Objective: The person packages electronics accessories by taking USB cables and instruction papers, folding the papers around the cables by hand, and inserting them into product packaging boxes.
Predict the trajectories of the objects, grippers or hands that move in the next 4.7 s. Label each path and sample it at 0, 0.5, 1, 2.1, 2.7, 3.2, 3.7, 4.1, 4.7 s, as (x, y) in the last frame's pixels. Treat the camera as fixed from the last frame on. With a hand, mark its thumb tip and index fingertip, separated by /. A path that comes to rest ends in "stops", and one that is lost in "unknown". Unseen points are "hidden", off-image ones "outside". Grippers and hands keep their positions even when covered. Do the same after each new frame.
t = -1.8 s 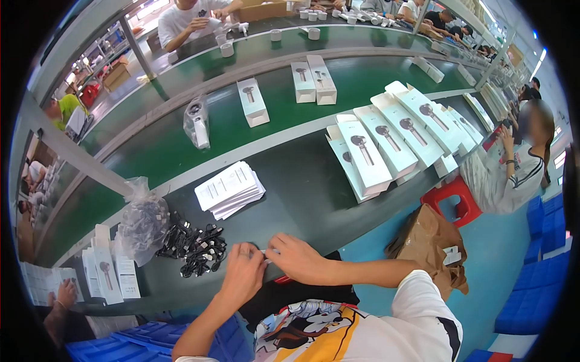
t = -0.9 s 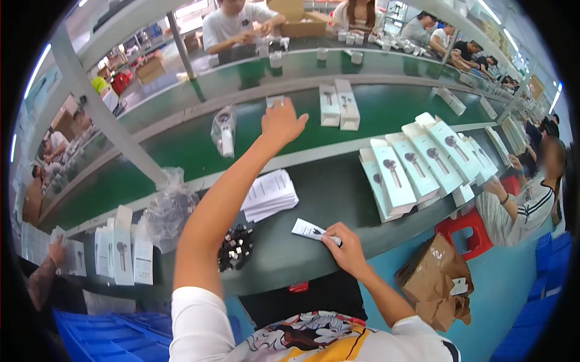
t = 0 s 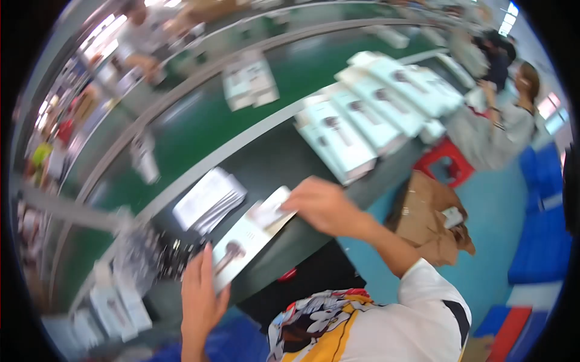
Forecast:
white and mint product box: (241, 244) (249, 258) (242, 256) hidden (118, 307) (121, 294) stops
left hand: (224, 287)/(205, 246) (235, 292)/(223, 255) (228, 291)/(213, 256) unknown
right hand: (298, 209)/(288, 207) (266, 246)/(258, 246) (264, 244)/(255, 238) unknown

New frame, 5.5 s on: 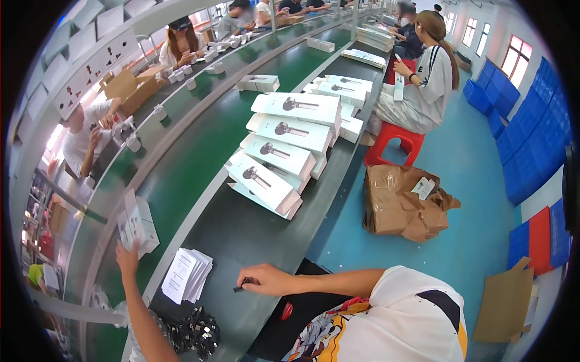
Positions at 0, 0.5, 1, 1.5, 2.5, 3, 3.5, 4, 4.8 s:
white and mint product box: (128, 232) (129, 230) (106, 210) (220, 225) (345, 62) hidden hidden hidden hidden
white and mint product box: (144, 224) (144, 224) (144, 224) (144, 224) (125, 221) (233, 283) stops
black coiled USB cable: (245, 284) (245, 283) (251, 279) hidden hidden hidden (206, 272) (214, 268) (218, 257)
white instruction paper: hidden hidden hidden hidden hidden (179, 274) (179, 274) (177, 269) (169, 267)
left hand: (134, 241)/(117, 238) (132, 234)/(128, 242) (103, 229)/(106, 233) (228, 274)/(207, 249) (137, 262)/(118, 250) (226, 331)/(199, 307) (183, 314)/(162, 302) (181, 284)/(163, 272) (168, 287)/(165, 287)
right hand: (245, 287)/(241, 284) (247, 286)/(242, 284) (246, 269)/(240, 269) (238, 267)/(229, 246) (349, 70)/(355, 71) (236, 272)/(232, 274) (214, 274)/(202, 272) (221, 267)/(211, 266) (228, 258)/(218, 255)

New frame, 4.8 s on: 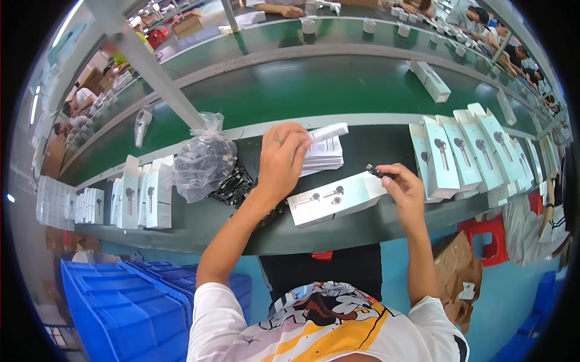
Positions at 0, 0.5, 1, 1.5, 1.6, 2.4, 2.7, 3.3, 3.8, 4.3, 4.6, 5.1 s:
white and mint product box: (333, 199) (333, 199) (333, 199) (349, 188) (344, 193) (337, 225) (176, 180) (140, 200) stops
black coiled USB cable: (378, 172) (359, 227) (356, 234) (376, 221) (395, 217) hidden hidden hidden hidden hidden hidden hidden
white instruction paper: (324, 133) (355, 231) (355, 231) (368, 218) (387, 215) hidden hidden hidden hidden hidden hidden hidden
black coiled USB cable: hidden hidden hidden hidden hidden hidden hidden hidden (286, 187) (291, 185) (340, 126) (345, 127)
left hand: (308, 146)/(307, 143) (346, 237)/(344, 231) (345, 237)/(343, 225) (341, 215)/(346, 177) (333, 216)/(338, 179) (314, 246)/(323, 209) (188, 209)/(157, 187) (223, 199)/(221, 188) (275, 216)/(244, 189) (276, 205)/(247, 183) (303, 168)/(296, 145) (315, 155)/(312, 145)
right hand: (385, 182)/(379, 171) (371, 230)/(370, 224) (361, 237)/(360, 231) (387, 228)/(388, 222) (405, 223)/(406, 218) (365, 233)/(360, 219) (365, 191)/(357, 187) (339, 210)/(335, 208) (301, 200)/(294, 189) (304, 187)/(303, 182) (353, 140)/(356, 136) (360, 138)/(361, 134)

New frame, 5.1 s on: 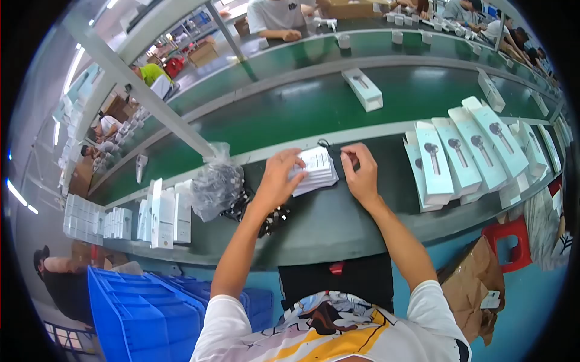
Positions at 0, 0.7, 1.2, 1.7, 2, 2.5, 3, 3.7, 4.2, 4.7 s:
white and mint product box: (363, 89) (363, 89) (363, 89) (363, 89) (363, 89) (363, 89) (363, 89) (312, 85) (322, 209) (307, 217)
black coiled USB cable: (328, 146) (333, 140) (332, 224) (326, 231) (318, 230) (325, 229) (374, 174) (365, 155) (359, 177) (352, 202)
white instruction paper: (310, 160) (302, 155) (332, 227) (328, 225) (318, 227) (322, 232) (365, 168) (357, 150) (391, 180) (352, 206)
left hand: (304, 174)/(300, 165) (290, 157)/(288, 155) (323, 240)/(317, 232) (322, 237)/(316, 228) (321, 235)/(316, 226) (322, 236)/(318, 230) (303, 171)/(298, 150) (317, 95)/(299, 81) (291, 248)/(300, 208) (286, 250)/(293, 215)
right hand: (345, 154)/(344, 150) (350, 152)/(349, 148) (345, 223)/(343, 219) (329, 235)/(330, 227) (328, 235)/(331, 226) (328, 237)/(329, 223) (374, 181)/(375, 164) (366, 158)/(367, 145) (392, 187)/(386, 180) (369, 204)/(361, 198)

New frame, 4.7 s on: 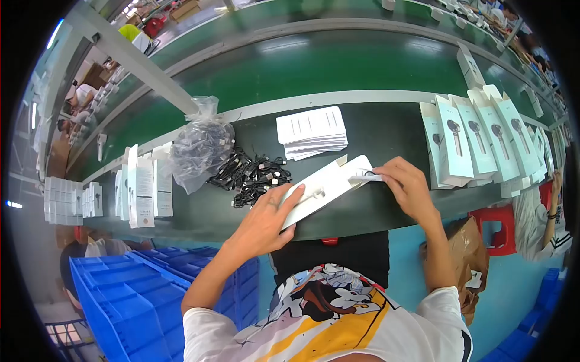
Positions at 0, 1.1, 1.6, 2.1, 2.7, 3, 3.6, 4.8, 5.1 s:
white and mint product box: (322, 190) (310, 206) (166, 195) (159, 185) (158, 182) (156, 193) stops
black coiled USB cable: hidden hidden hidden (225, 146) (310, 203) (310, 206) (312, 207) (327, 201) (331, 194)
left hand: (290, 226)/(301, 186) (288, 233)/(296, 196) (174, 216)/(150, 210) (167, 208)/(145, 199) (164, 207)/(144, 196) (213, 284)/(231, 225) (209, 279)/(202, 236) (308, 140)/(302, 112) (303, 125)/(299, 112)
right hand: (388, 177)/(380, 171) (348, 194)/(341, 191) (240, 165)/(236, 155) (242, 158)/(235, 150) (318, 196)/(312, 194) (321, 197)/(316, 196) (321, 202)/(318, 196) (338, 201)/(335, 195) (344, 195)/(340, 189)

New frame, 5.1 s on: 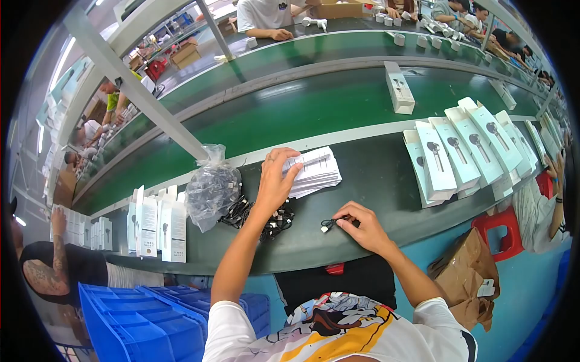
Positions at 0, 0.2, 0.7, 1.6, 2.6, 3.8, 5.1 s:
black coiled USB cable: (329, 224) (331, 221) (333, 218) (371, 186) (363, 197) (334, 199) (336, 221)
white instruction paper: (306, 160) (305, 157) (304, 150) (319, 199) (312, 163) (302, 142) (332, 226)
left hand: (300, 166)/(296, 155) (298, 163)/(295, 154) (299, 160)/(293, 147) (313, 213)/(308, 194) (308, 179)/(304, 154) (295, 152)/(294, 140) (323, 218)/(324, 215)
right hand: (341, 223)/(337, 218) (343, 220)/(339, 215) (345, 216)/(342, 212) (380, 186)/(377, 183) (370, 193)/(367, 193) (344, 197)/(340, 196) (347, 222)/(346, 218)

